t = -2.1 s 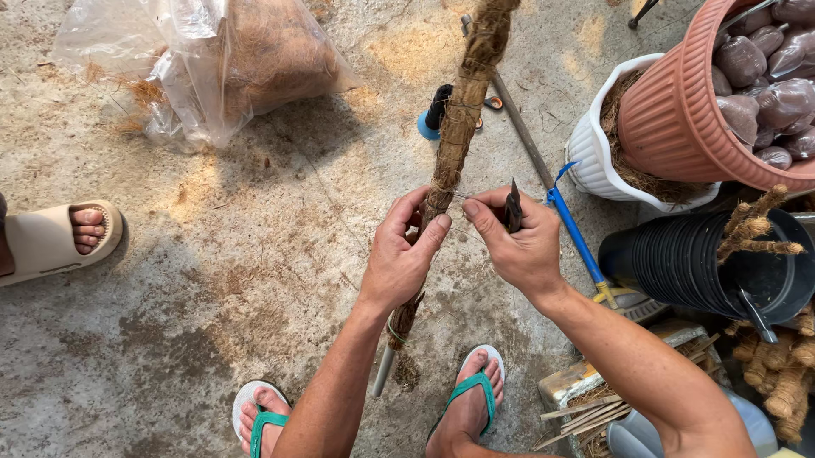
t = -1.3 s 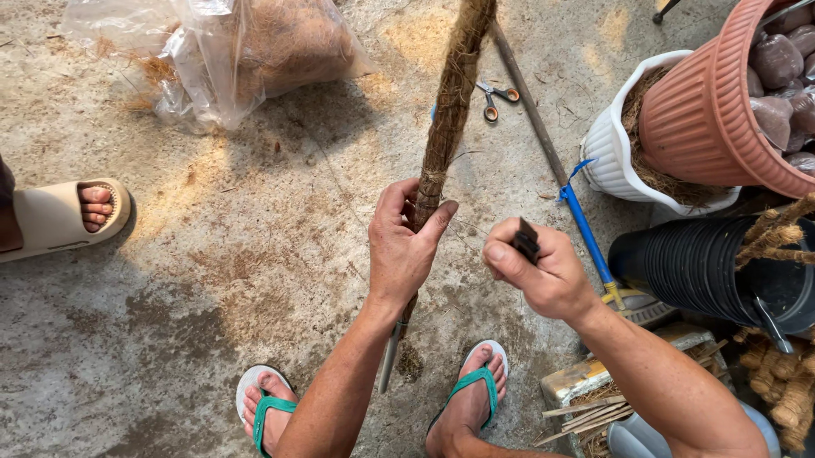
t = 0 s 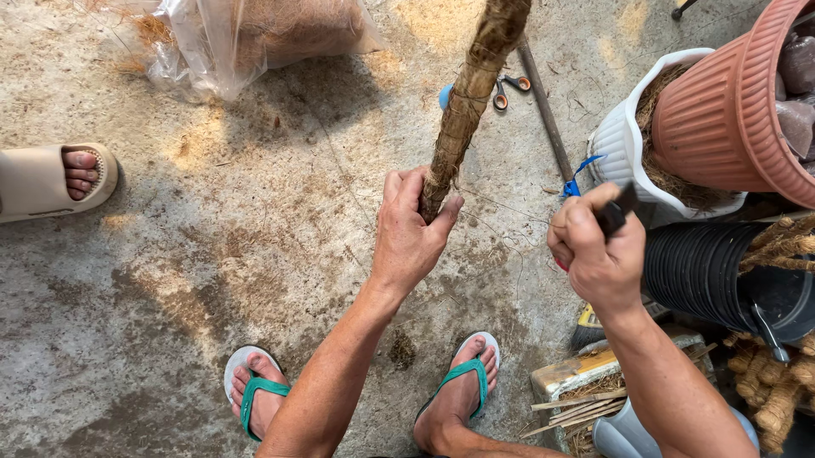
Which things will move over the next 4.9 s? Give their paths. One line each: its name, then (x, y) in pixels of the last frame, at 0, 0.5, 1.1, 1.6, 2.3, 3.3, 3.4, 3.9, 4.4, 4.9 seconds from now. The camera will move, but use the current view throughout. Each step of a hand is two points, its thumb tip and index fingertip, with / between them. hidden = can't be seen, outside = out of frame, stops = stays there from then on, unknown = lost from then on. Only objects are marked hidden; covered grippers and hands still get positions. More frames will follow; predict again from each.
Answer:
coir-wrapped plant pole: (447, 163) (465, 167) (425, 150) (443, 163) (482, 175) (512, 175) (512, 175) (523, 170) (524, 167) (470, 172)
black utility knife: (604, 224) (547, 233) (703, 229) (537, 212) (513, 206) (546, 206) (545, 205) (559, 204) (555, 206) (526, 221)
left hand: (462, 201)/(443, 175) (454, 212)/(450, 181) (423, 191)/(411, 159) (443, 197)/(435, 165) (479, 223)/(464, 161) (500, 228)/(491, 167) (500, 228)/(492, 167) (502, 229)/(503, 171) (502, 228)/(503, 173) (472, 218)/(460, 160)
right hand: (578, 211)/(580, 222) (506, 234)/(525, 249) (691, 197)/(672, 230) (518, 209)/(526, 177) (501, 219)/(521, 171) (533, 207)/(560, 172) (534, 208)/(559, 174) (548, 208)/(574, 173) (567, 210)/(583, 183) (513, 224)/(526, 189)

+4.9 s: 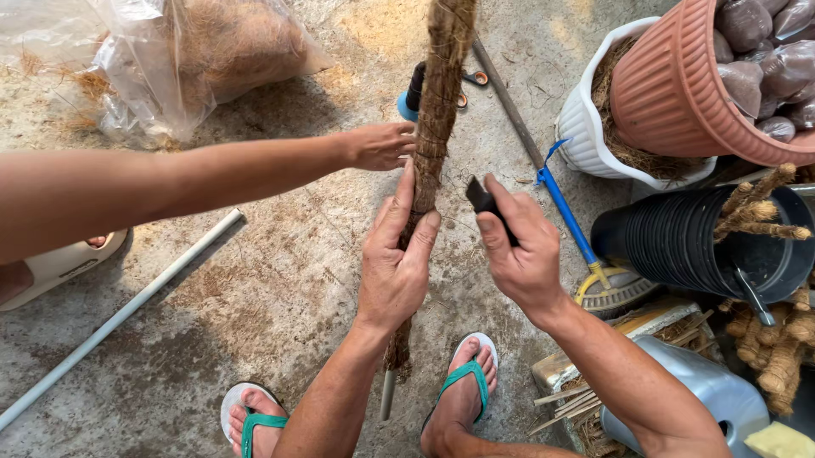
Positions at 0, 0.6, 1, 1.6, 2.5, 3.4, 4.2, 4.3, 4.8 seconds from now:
coir-wrapped plant pole: (427, 172) (443, 175) (455, 175) (446, 175) (443, 179) (415, 177) (420, 171) (428, 174) (453, 176)
black utility knife: (492, 212) (488, 206) (499, 198) (509, 200) (494, 195) (596, 142) (500, 225) (515, 232) (515, 232)
left hand: (437, 217)/(414, 161) (447, 226)/(428, 167) (456, 233)/(439, 175) (447, 227)/(428, 175) (445, 230)/(428, 177) (422, 217)/(396, 167) (415, 220)/(400, 172) (421, 218)/(407, 169) (436, 231)/(430, 180)
right hand: (478, 217)/(488, 179) (468, 210)/(479, 169) (478, 205)/(493, 165) (484, 206)/(495, 165) (474, 204)/(478, 168) (586, 148)/(592, 121) (481, 220)/(490, 195) (480, 196)/(485, 174) (473, 177)/(460, 166)

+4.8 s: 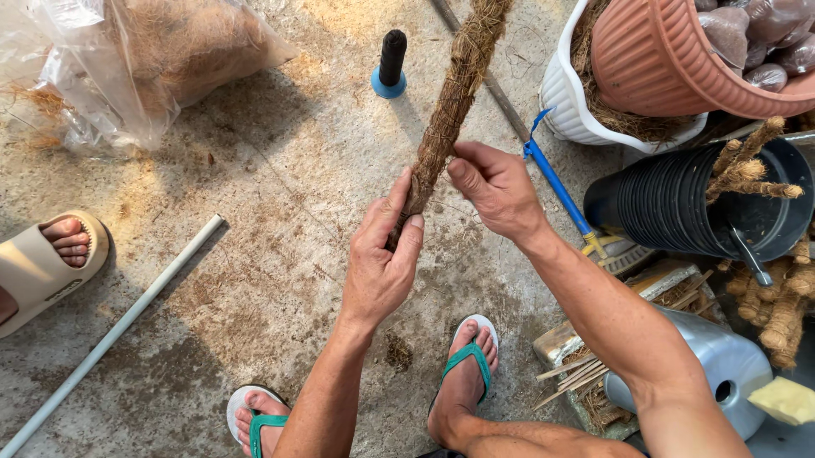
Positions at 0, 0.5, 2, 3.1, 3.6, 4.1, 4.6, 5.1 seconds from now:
coir-wrapped plant pole: (429, 165) (422, 167) (437, 251) (361, 181) (383, 181) (401, 182) (425, 186) (426, 188)
left hand: (418, 223)/(406, 171) (416, 217)/(397, 179) (395, 261)/(408, 243) (355, 222)/(342, 192) (364, 226)/(364, 188) (378, 230)/(376, 189) (386, 241)/(390, 202) (387, 243)/(391, 204)
right hand: (451, 164)/(437, 153) (499, 148)/(497, 144) (617, 89)/(598, 113) (518, 163)/(514, 190) (533, 144)/(525, 167) (514, 152)/(524, 139) (470, 166)/(474, 161) (463, 194)/(470, 184)

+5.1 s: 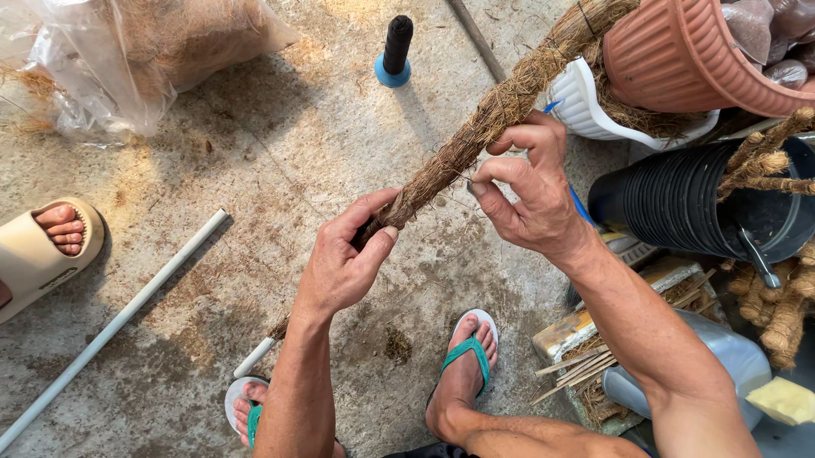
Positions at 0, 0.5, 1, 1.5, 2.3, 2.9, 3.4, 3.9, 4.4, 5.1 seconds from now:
coir-wrapped plant pole: (433, 176) (434, 180) (427, 176) (435, 178) (429, 181) (409, 170) (400, 171) (392, 173) (420, 171) (428, 151)
black utility knife: (504, 207) (504, 207) (504, 207) (504, 207) (504, 207) (496, 209) (473, 192) (468, 167) (495, 154) (509, 181)
left hand: (391, 232)/(396, 192) (395, 232)/(399, 193) (392, 227)/(396, 188) (398, 229)/(401, 190) (399, 229)/(402, 190) (383, 225)/(379, 182) (389, 220)/(381, 173) (387, 214)/(377, 169) (412, 217)/(396, 157) (430, 180)/(424, 149)
right hand: (471, 184)/(480, 173) (472, 200)/(481, 192) (471, 186)/(479, 166) (450, 198)/(460, 187) (483, 197)/(483, 179) (495, 223)/(497, 198) (468, 200)/(480, 166) (464, 179)/(485, 136) (476, 164)/(510, 115) (477, 177)/(507, 143)

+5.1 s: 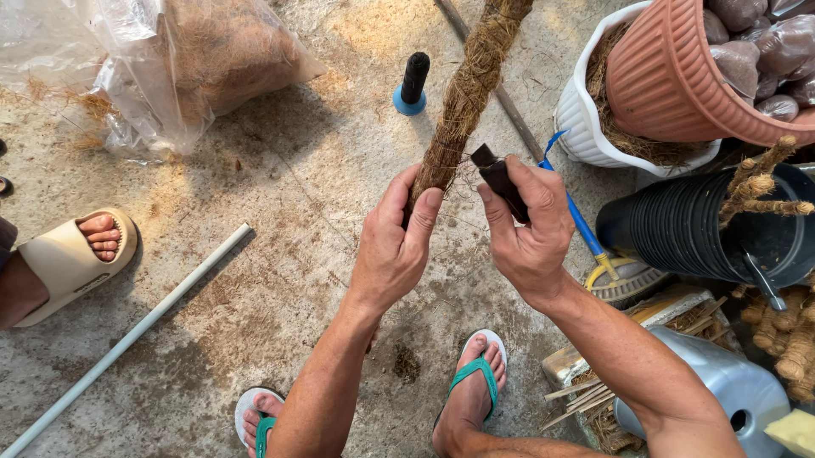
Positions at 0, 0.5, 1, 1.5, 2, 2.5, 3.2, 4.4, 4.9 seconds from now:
coir-wrapped plant pole: (437, 169) (339, 178) (405, 186) (414, 185) (415, 184) (414, 185) (414, 186) (327, 183) (391, 177)
black utility knife: (504, 186) (602, 151) (464, 233) (459, 224) (460, 222) (455, 221) (457, 218) (592, 169) (469, 227)
left hand: (438, 194)/(433, 168) (343, 183)/(350, 172) (403, 216)/(399, 185) (414, 221)/(409, 189) (416, 220)/(410, 184) (414, 218)/(406, 180) (419, 219)/(406, 181) (337, 194)/(327, 163) (390, 210)/(392, 176)
right hand: (482, 194)/(509, 161) (578, 164)/(608, 136) (452, 248)/(460, 208) (447, 241)/(453, 199) (447, 235)/(455, 193) (447, 237)/(453, 197) (449, 235)/(456, 192) (562, 183)/(601, 151) (448, 237)/(462, 195)

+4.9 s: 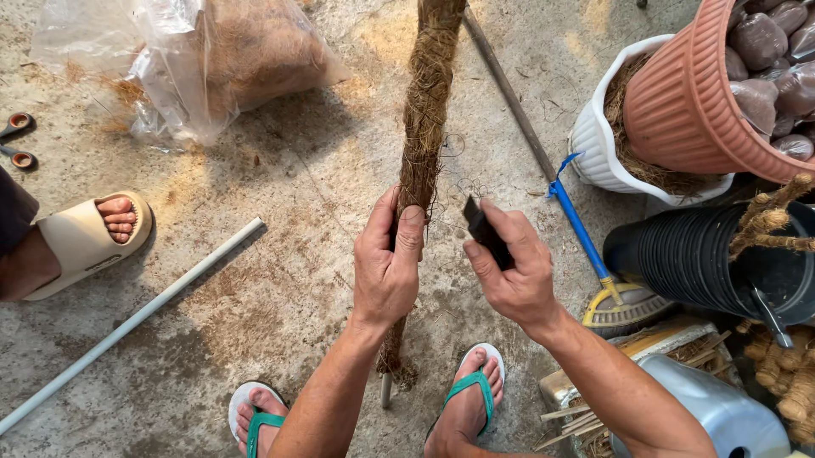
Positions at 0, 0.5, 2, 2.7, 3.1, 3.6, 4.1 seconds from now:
coir-wrapped plant pole: (418, 181) (440, 181) (352, 172) (381, 151) (383, 157) (346, 214) (295, 284)
black utility knife: (489, 235) (483, 221) (527, 219) (491, 195) (433, 161) (505, 202) (455, 260)
left hand: (415, 212)/(418, 180) (444, 224)/(428, 183) (357, 177)/(353, 163) (386, 170)/(375, 157) (390, 176)/(372, 162) (354, 232)/(339, 218) (301, 289)/(296, 270)
right hand: (467, 244)/(485, 204) (454, 204)/(459, 173) (517, 208)/(542, 188) (461, 185)/(468, 167) (412, 164)/(401, 164) (493, 195)/(485, 202) (441, 256)/(440, 265)

